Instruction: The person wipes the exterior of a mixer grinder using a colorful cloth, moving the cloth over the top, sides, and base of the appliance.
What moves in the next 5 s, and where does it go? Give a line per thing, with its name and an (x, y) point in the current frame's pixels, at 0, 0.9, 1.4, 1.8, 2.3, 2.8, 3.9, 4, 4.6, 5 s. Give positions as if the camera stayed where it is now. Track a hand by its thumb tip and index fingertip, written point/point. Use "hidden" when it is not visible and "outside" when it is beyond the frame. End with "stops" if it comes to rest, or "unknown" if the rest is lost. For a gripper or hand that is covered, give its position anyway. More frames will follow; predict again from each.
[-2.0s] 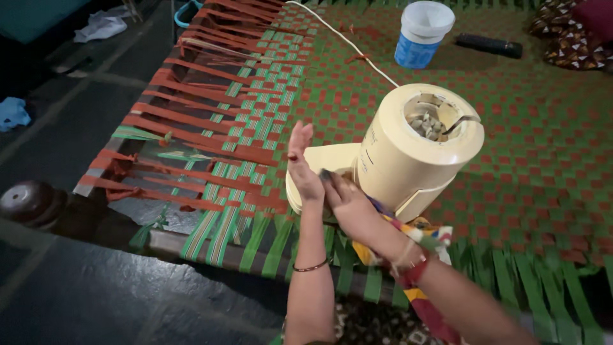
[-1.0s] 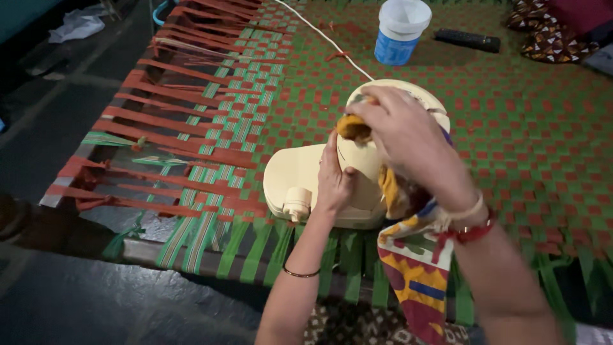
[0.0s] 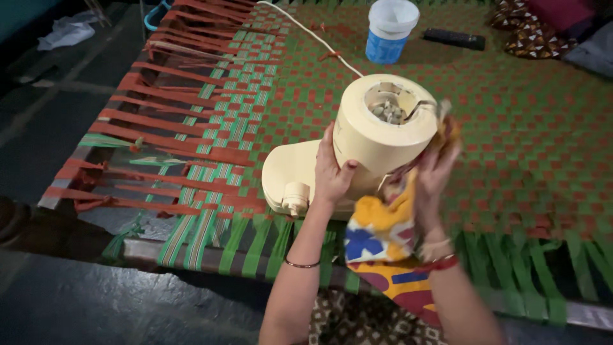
colorful patterned cloth: (391, 225) (373, 220) (388, 219) (383, 226) (383, 228) (386, 227) (390, 233) (393, 232) (387, 214) (391, 190)
right hand: (433, 142)/(449, 122) (410, 161)/(436, 135) (433, 154)/(445, 139) (438, 141)/(440, 129) (435, 145)/(436, 129) (403, 170)/(435, 148) (432, 159)/(445, 139) (427, 167)/(449, 142) (349, 119)/(348, 105) (369, 77)/(376, 72)

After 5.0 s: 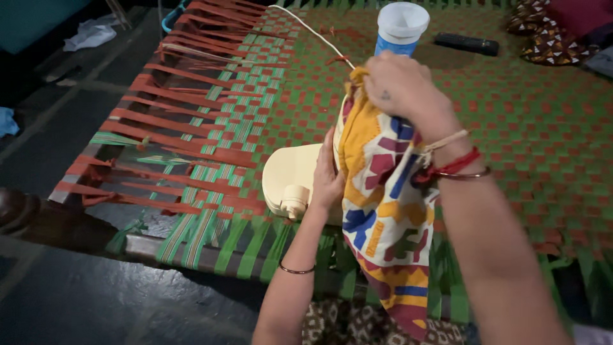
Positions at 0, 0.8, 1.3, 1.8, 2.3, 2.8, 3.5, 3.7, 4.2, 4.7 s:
colorful patterned cloth: (385, 196) (373, 239) (368, 224) (365, 224) (361, 216) (362, 216) (369, 238) (378, 245) (357, 228) (346, 233)
left hand: (343, 164)/(331, 129) (345, 166)/(324, 130) (309, 161)/(327, 133) (320, 158)/(302, 138) (327, 161)/(316, 139) (326, 137)/(322, 109) (333, 176)/(328, 163) (354, 181)/(339, 160) (332, 118)/(333, 107) (299, 145)/(292, 141)
right hand: (366, 81)/(374, 77) (388, 180)/(412, 157) (336, 151)/(331, 123) (312, 141)/(304, 114) (333, 100)/(333, 97) (341, 81)/(345, 83) (346, 72)/(358, 75) (347, 72)/(360, 78) (350, 76)/(358, 77) (350, 77)/(361, 82)

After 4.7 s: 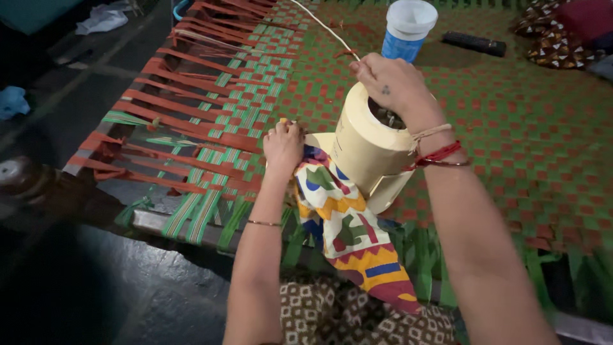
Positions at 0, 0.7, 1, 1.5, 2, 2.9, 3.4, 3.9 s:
colorful patterned cloth: (343, 222) (349, 224) (352, 231) (372, 232) (358, 216) (338, 223) (349, 235) (371, 247)
left hand: (301, 133)/(295, 129) (308, 166)/(316, 155) (322, 177)/(322, 171) (346, 180)/(341, 154) (335, 102)/(339, 93) (289, 135)/(281, 135) (300, 175)/(304, 163) (354, 183)/(341, 159)

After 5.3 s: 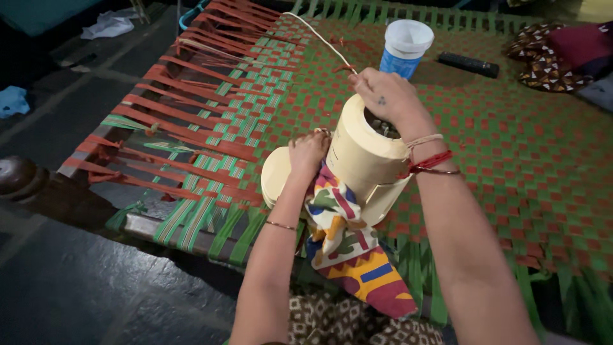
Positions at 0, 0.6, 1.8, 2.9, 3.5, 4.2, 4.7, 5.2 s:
colorful patterned cloth: (343, 230) (348, 250) (350, 248) (389, 194) (353, 230) (376, 215) (369, 227) (361, 247)
left hand: (326, 139)/(322, 139) (320, 173)/(320, 158) (341, 190)/(328, 173) (370, 133)/(373, 102) (362, 109)/(358, 74) (358, 123)/(332, 74) (359, 121)/(364, 96) (367, 118)/(365, 114)
right hand: (352, 78)/(362, 86) (354, 80)/(363, 85) (356, 81)/(365, 88) (460, 141)/(468, 113) (368, 191)/(380, 171) (355, 104)/(364, 98) (411, 135)/(418, 122) (404, 184)/(417, 170)

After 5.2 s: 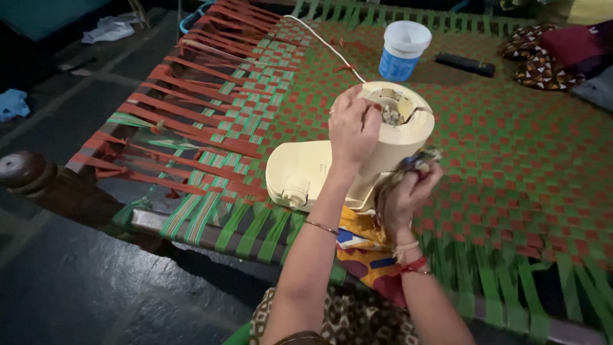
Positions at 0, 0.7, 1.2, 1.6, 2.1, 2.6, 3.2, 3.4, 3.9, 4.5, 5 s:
colorful patterned cloth: (369, 235) (372, 241) (367, 244) (369, 248) (364, 240) (357, 236) (351, 243) (352, 245) (349, 246) stops
left hand: (375, 108)/(373, 105) (336, 143)/(332, 122) (333, 143)/(331, 125) (321, 145)/(332, 127) (318, 150)/(332, 128) (287, 166)/(276, 135) (345, 182)/(340, 154) (337, 182)/(335, 155) (333, 176)/(332, 153) (331, 182)/(329, 159) (321, 175)/(322, 158)
right hand: (410, 173)/(422, 159) (413, 152)/(409, 147) (399, 196)/(408, 193) (388, 208)/(395, 198) (340, 175)/(333, 159) (298, 164)/(297, 162) (283, 168)/(273, 160) (289, 162)/(279, 159) (287, 155)/(280, 152) (279, 176)/(271, 171) (299, 160)/(291, 141)

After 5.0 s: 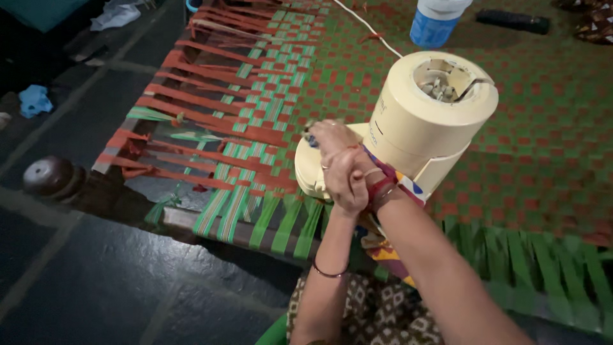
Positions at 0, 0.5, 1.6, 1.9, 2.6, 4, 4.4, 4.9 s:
colorful patterned cloth: (381, 240) (390, 237) (377, 230) (397, 240) (397, 213) (396, 218) (393, 223) (404, 239)
left hand: (357, 171)/(357, 151) (292, 175)/(284, 150) (274, 168)/(275, 147) (303, 163)/(301, 138) (347, 154)/(334, 135) (355, 144)/(357, 137) (360, 137)/(360, 132) (370, 175)/(362, 172)
right hand: (328, 150)/(318, 129) (334, 184)/(325, 177) (318, 146)/(311, 142) (336, 185)/(333, 159) (370, 111)/(360, 98) (393, 75)/(391, 80) (393, 69)/(392, 74) (394, 67)/(391, 68)

